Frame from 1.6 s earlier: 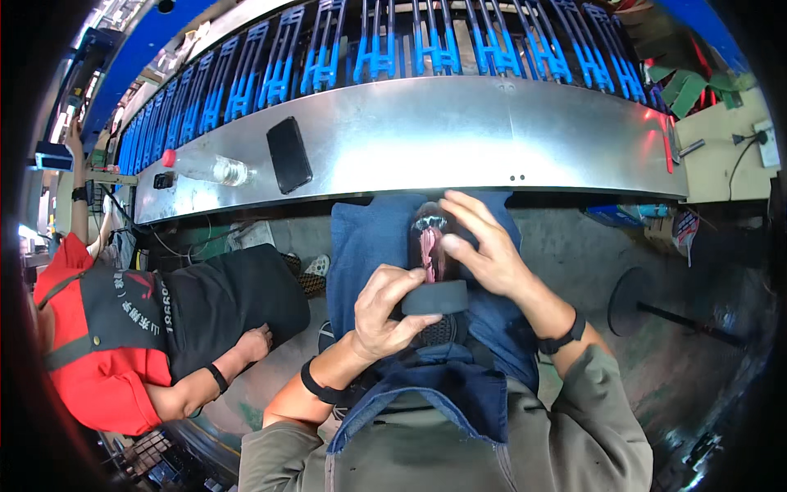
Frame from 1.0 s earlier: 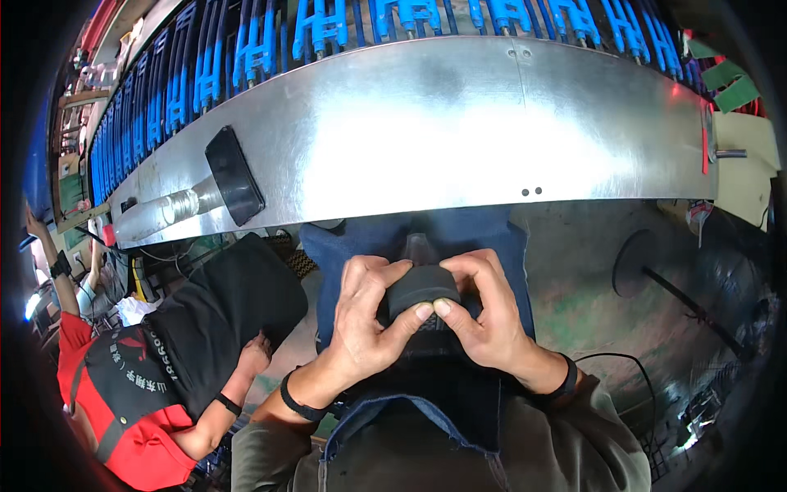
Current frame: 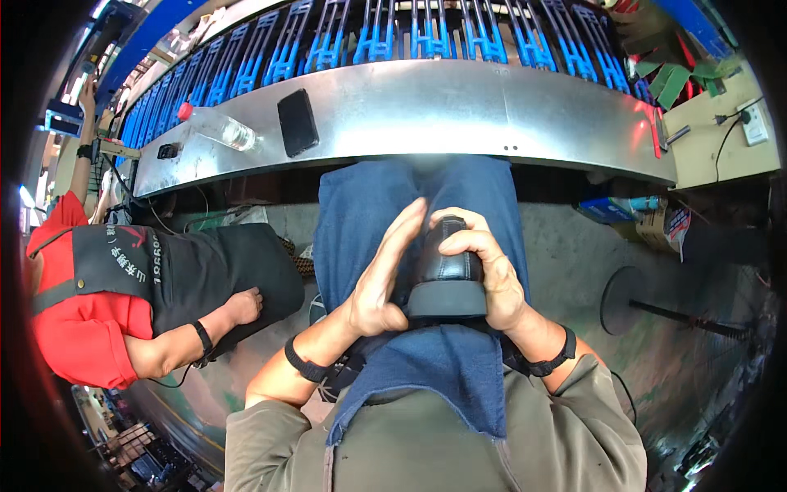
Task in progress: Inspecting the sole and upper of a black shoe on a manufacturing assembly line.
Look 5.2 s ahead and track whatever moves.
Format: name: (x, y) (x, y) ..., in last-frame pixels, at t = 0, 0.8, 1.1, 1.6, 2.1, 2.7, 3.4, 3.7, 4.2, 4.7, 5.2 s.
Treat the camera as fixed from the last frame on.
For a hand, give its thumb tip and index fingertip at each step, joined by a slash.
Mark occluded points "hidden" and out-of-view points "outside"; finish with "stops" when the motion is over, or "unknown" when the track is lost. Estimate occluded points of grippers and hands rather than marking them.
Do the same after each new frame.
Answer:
black leather shoe with sole: (445, 273) (355, 229) (366, 228) (367, 240) (359, 229) (480, 229) (383, 63) (325, 18) (316, 24) stops
left hand: (412, 326)/(415, 211) (360, 237)/(359, 191) (374, 255)/(358, 181) (370, 263)/(352, 200) (300, 207)/(340, 198) (448, 275)/(456, 217) (374, 39)/(370, 47) (349, 49)/(325, 23) (531, 194)/(565, 157) (453, 127)/(482, 79) (376, 65)/(402, 14)
right hand: (500, 265)/(438, 245) (375, 200)/(387, 133) (390, 218)/(393, 150) (383, 231)/(397, 177) (440, 267)/(439, 215) (526, 210)/(502, 213) (538, 136)/(544, 126) (533, 132)/(535, 118) (519, 134)/(521, 120) stops

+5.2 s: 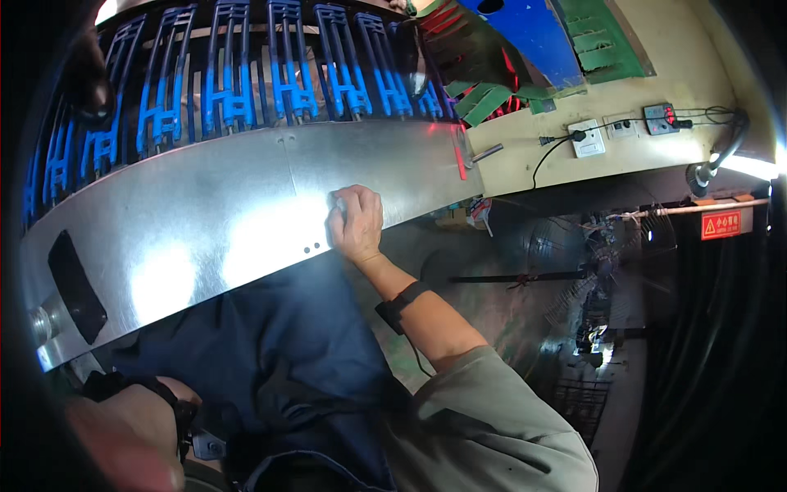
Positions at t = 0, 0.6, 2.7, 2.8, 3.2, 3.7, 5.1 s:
black lace-up shoe upper: (414, 64) (414, 64) (407, 67) (405, 64) (406, 90) (389, 136) (411, 107)
left hand: (391, 438)/(422, 376) outside/(334, 491) (165, 483)/(170, 484) (163, 480)/(168, 480) (163, 451)/(164, 446) (189, 462)/(183, 455) outside
right hand: (338, 209)/(340, 194) (343, 207)/(344, 192) (389, 77)/(415, 83) (384, 76)/(411, 79) (390, 105)/(389, 105) (375, 160)/(369, 156) (357, 161)/(375, 139)

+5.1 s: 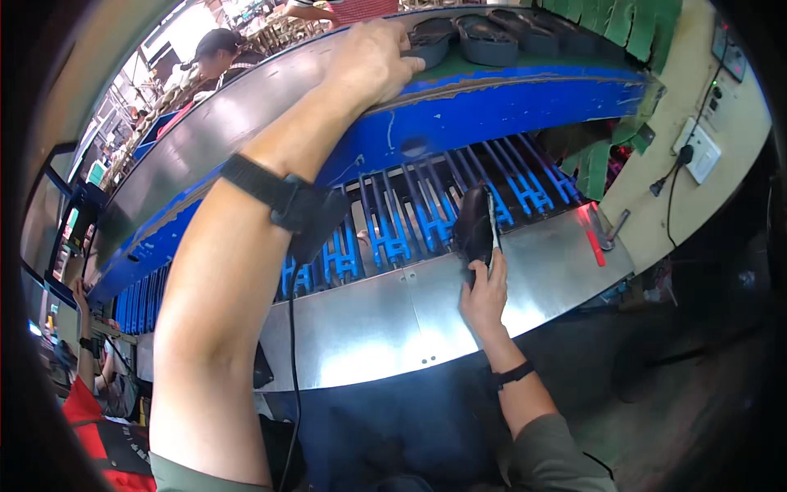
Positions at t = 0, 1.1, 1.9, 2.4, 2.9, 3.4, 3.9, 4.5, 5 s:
black lace-up shoe upper: (476, 230) (414, 476) outside outside outside outside outside outside (335, 476)
black rubber sole: (428, 42) (349, 433) (323, 462) (329, 470) (334, 469) (338, 481) (354, 449) (395, 431) (341, 396)
left hand: (420, 60)/(394, 46) (285, 398)/(286, 387) (243, 468)/(298, 459) outside/(309, 481) outside/(313, 480) outside/(310, 487) outside/(294, 472) outside/(327, 459) outside/(284, 433)
right hand: (468, 284)/(475, 262) (398, 441)/(400, 428) outside/(348, 483) outside/(352, 485) outside/(359, 487) outside/(357, 487) (385, 490)/(364, 474) (402, 456)/(357, 470) (360, 470)/(346, 452)

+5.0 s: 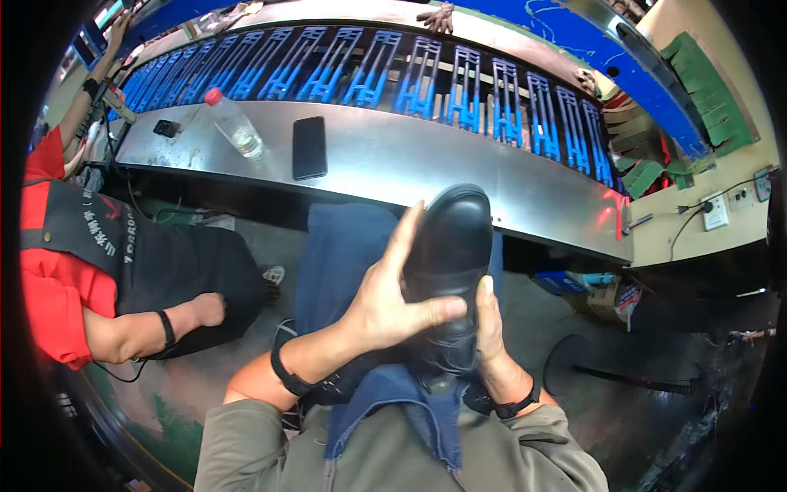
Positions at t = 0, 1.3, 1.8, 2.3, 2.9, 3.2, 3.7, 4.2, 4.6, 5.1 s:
black lace-up shoe upper: (448, 277) (432, 307) (411, 322) (421, 298) (453, 247) (451, 227) (450, 220) (464, 257) (466, 291) (501, 314)
black rubber sole: (433, 209) (471, 293) (436, 290) (455, 270) (453, 287) (454, 265) (453, 238) (468, 280) (464, 321) (465, 351)
left hand: (460, 307)/(417, 204) (436, 258)/(414, 187) (420, 257)/(399, 203) (408, 231)/(427, 238) (451, 292)/(442, 257) (453, 274)/(444, 237) (452, 244)/(443, 219) (461, 297)/(454, 224) (442, 284)/(457, 258) (453, 322)/(474, 238)
right hand: (478, 276)/(445, 260) (462, 258)/(443, 216) (419, 316)/(442, 255) (447, 350)/(436, 322) (436, 248)/(440, 210) (470, 242)/(465, 215) (457, 249)/(466, 222) (485, 290)/(452, 251) (499, 297)/(458, 288) (528, 246)/(497, 220)

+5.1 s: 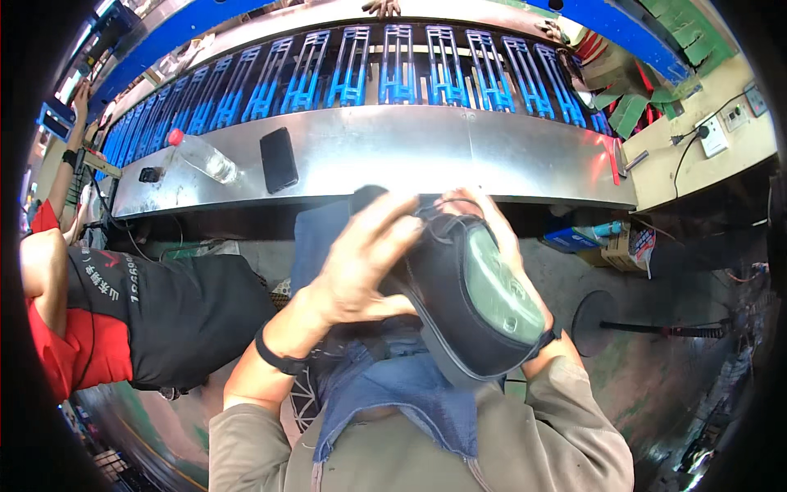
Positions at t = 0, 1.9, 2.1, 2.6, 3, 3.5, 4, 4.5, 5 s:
black lace-up shoe upper: (465, 289) (403, 275) (451, 293) (463, 268) (370, 113) (300, 91) (172, 99) stops
black rubber sole: (430, 335) (436, 255) (467, 271) (490, 251) (394, 120) hidden hidden hidden hidden
black lace-up shoe upper: (574, 76) (574, 76) (574, 76) (574, 76) (574, 76) (575, 99) (520, 124) (504, 155) (486, 227)
black rubber sole: hidden hidden hidden hidden hidden hidden outside outside (349, 248)
left hand: (418, 304)/(402, 212) (352, 244)/(385, 257) (403, 320)/(419, 261) (429, 301)/(461, 243) (367, 88)/(371, 97) (312, 108)/(304, 83) outside outside (377, 323)/(372, 318)
right hand: (484, 208)/(449, 188) (478, 285)/(462, 260) (504, 272)/(484, 265) (523, 238)/(490, 241) (540, 126)/(527, 133) (574, 102)/(591, 104) (553, 167)/(544, 166) (504, 208)/(526, 193) (525, 184)/(531, 149)

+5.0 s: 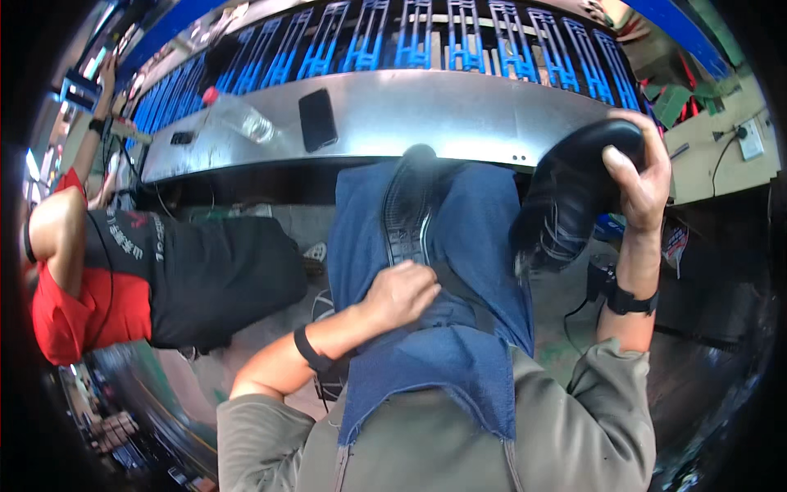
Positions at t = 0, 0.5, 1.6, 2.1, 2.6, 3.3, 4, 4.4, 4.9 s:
black lace-up shoe upper: (572, 191) (493, 248) (471, 282) (485, 268) (476, 263) (475, 261) (532, 242) (512, 234) (384, 222)
black rubber sole: (409, 209) (409, 223) (410, 233) (412, 235) (408, 237) (420, 217) (491, 200) (482, 203) (427, 183)
left hand: (432, 290)/(429, 284) (412, 156)/(409, 135) (380, 211)/(449, 206) (392, 224)/(455, 208) (387, 226)/(449, 208) (448, 271)/(410, 191) (493, 260)/(483, 180) (486, 273)/(468, 175) (381, 202)/(406, 175)
right hand: (605, 154)/(608, 123) (521, 234)/(490, 225) (502, 288)/(448, 276) (497, 287)/(450, 279) (490, 286)/(448, 283) (489, 276)/(449, 277) (544, 229)/(488, 230) (540, 220)/(482, 220) (421, 281)/(447, 259)

